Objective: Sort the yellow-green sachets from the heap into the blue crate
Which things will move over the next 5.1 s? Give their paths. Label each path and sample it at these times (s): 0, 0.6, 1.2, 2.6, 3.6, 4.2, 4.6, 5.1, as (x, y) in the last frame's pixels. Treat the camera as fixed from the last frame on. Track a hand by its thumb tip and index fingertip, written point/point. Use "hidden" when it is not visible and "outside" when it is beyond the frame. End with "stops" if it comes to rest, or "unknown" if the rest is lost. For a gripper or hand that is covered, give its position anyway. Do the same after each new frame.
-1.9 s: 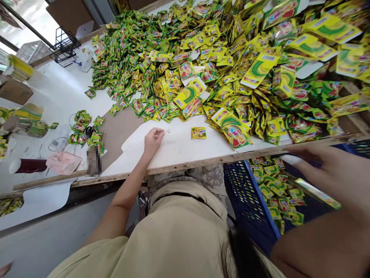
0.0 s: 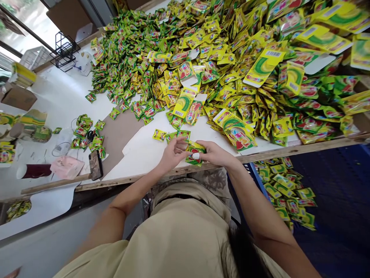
yellow-green printed carton: (194, 112) (194, 112) (163, 119) (192, 152) (195, 151) (190, 155) stops
bunch of yellow-green sachets: (195, 152) (204, 142) (217, 136) (208, 134) (196, 138) (191, 143) (188, 144) (190, 146)
left hand: (191, 155)/(189, 144) (190, 116)/(181, 104) (162, 119)/(164, 110) (191, 150)/(193, 145) (195, 149)/(197, 148) (187, 151)/(191, 152) (191, 155)/(189, 149) (193, 154)/(191, 149)
right hand: (192, 156)/(191, 153) (198, 142)/(204, 140) (213, 133)/(217, 131) (197, 135)/(208, 138) (202, 136)/(194, 136) (198, 139)/(191, 139) (194, 143)/(188, 146) (197, 146)/(193, 147)

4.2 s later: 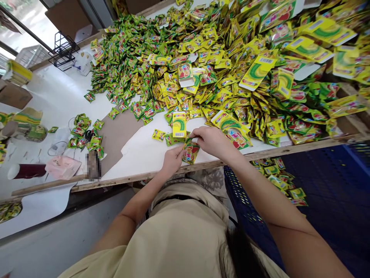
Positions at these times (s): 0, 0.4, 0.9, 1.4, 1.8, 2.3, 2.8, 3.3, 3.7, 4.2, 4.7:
left hand: (187, 150)/(190, 151) (191, 153)/(188, 148) (192, 153)/(190, 148) (192, 154)/(189, 149) (193, 156)/(189, 150) (194, 157)/(189, 149) (192, 153)/(187, 145) (192, 154)/(189, 146) (185, 142)/(191, 143) (182, 145)/(180, 145) (184, 148)/(182, 145)
right hand: (198, 138)/(190, 139) (194, 142)/(188, 145) (196, 145)/(193, 147) (196, 146)/(190, 146) (194, 149)/(190, 148) (194, 146)/(188, 145) (191, 143)/(192, 144) (192, 148)/(193, 146) (193, 146)/(193, 143) (184, 144)/(185, 142) (185, 147)/(186, 145)

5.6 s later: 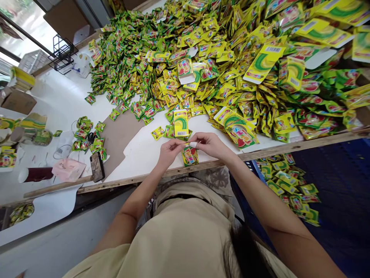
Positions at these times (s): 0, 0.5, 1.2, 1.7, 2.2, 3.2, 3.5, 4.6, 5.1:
bunch of yellow-green sachets: (158, 133) (158, 133) (155, 134) (157, 134) (170, 138) (181, 138) (183, 139) (191, 144) (194, 141)
left hand: (186, 146)/(185, 145) (186, 152)/(186, 149) (170, 127)/(170, 122) (159, 136)/(157, 134) (172, 136)/(172, 139) (185, 139)/(180, 134) (185, 140)/(182, 135) (185, 141)/(187, 139) (190, 142)/(190, 140)
right hand: (190, 144)/(189, 145) (191, 151)/(187, 148) (216, 146)/(209, 143) (200, 137)/(197, 134) (197, 140)/(201, 136) (185, 147)/(191, 147) (185, 147)/(190, 139) (187, 144)/(185, 142) (194, 138)/(193, 136)

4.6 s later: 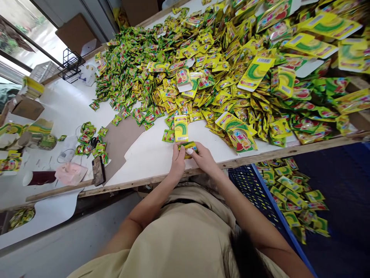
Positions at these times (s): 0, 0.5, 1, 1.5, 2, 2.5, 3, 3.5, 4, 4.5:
yellow-green printed carton: (181, 128) (181, 128) (182, 125) (191, 151) (193, 153) (193, 154) (190, 155) (195, 155) stops
bunch of yellow-green sachets: (190, 148) (193, 146) (205, 146) (209, 132) (195, 139) hidden hidden hidden hidden hidden
left hand: (184, 145)/(186, 143) (189, 146)/(189, 144) (192, 131)/(178, 118) (193, 151)/(193, 145) (192, 149)/(193, 146) (197, 156)/(193, 147) (193, 154)/(191, 147) (191, 142)/(197, 141) (189, 149)/(187, 147) (191, 147)/(189, 146)
right hand: (186, 148)/(184, 146) (193, 143)/(192, 140) (202, 146)/(204, 144) (206, 134)/(207, 128) (198, 139)/(193, 136) (198, 145)/(191, 147) (194, 143)/(192, 146) (196, 147)/(186, 139) (197, 150)/(186, 143) (194, 145)/(189, 144)

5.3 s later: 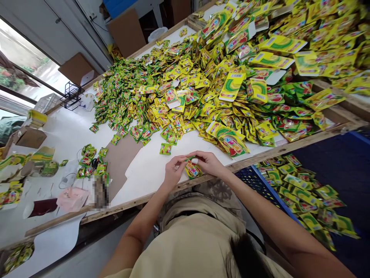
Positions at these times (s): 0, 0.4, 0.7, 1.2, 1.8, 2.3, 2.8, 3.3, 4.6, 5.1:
yellow-green printed carton: (232, 144) (232, 144) (232, 144) (232, 144) (232, 144) (232, 144) (232, 144) hidden (198, 154) (197, 159)
bunch of yellow-green sachets: (166, 149) (166, 149) (166, 150) (170, 148) (181, 151) (182, 153) (185, 154) (218, 146) (201, 141) (202, 147)
left hand: (187, 163)/(187, 160) (166, 150)/(159, 145) (168, 152)/(162, 148) (170, 148)/(168, 147) (181, 152)/(175, 151) (182, 153)/(176, 154) (182, 153)/(176, 154) (199, 151)/(195, 144) (203, 162)/(194, 150) (199, 162)/(191, 151)

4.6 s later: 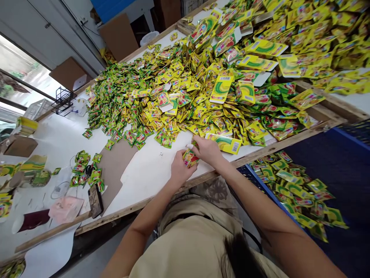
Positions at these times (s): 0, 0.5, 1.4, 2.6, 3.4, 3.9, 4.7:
yellow-green printed carton: (190, 158) (189, 164) (184, 165) (183, 177) (176, 167) (179, 173) (178, 177)
bunch of yellow-green sachets: (195, 144) (196, 149) (185, 155) (185, 160) hidden hidden hidden
left hand: (197, 164)/(188, 153) (194, 165)/(186, 154) (193, 170)/(183, 158) (194, 174)/(194, 168) (190, 164)/(189, 160) (190, 167)/(190, 159) (180, 161)/(183, 158)
right hand: (190, 145)/(192, 143) (196, 151)/(197, 151) (194, 154)/(184, 152) (195, 161)/(186, 163) (190, 151)/(187, 148) (187, 156)/(188, 159) (184, 160)/(183, 159)

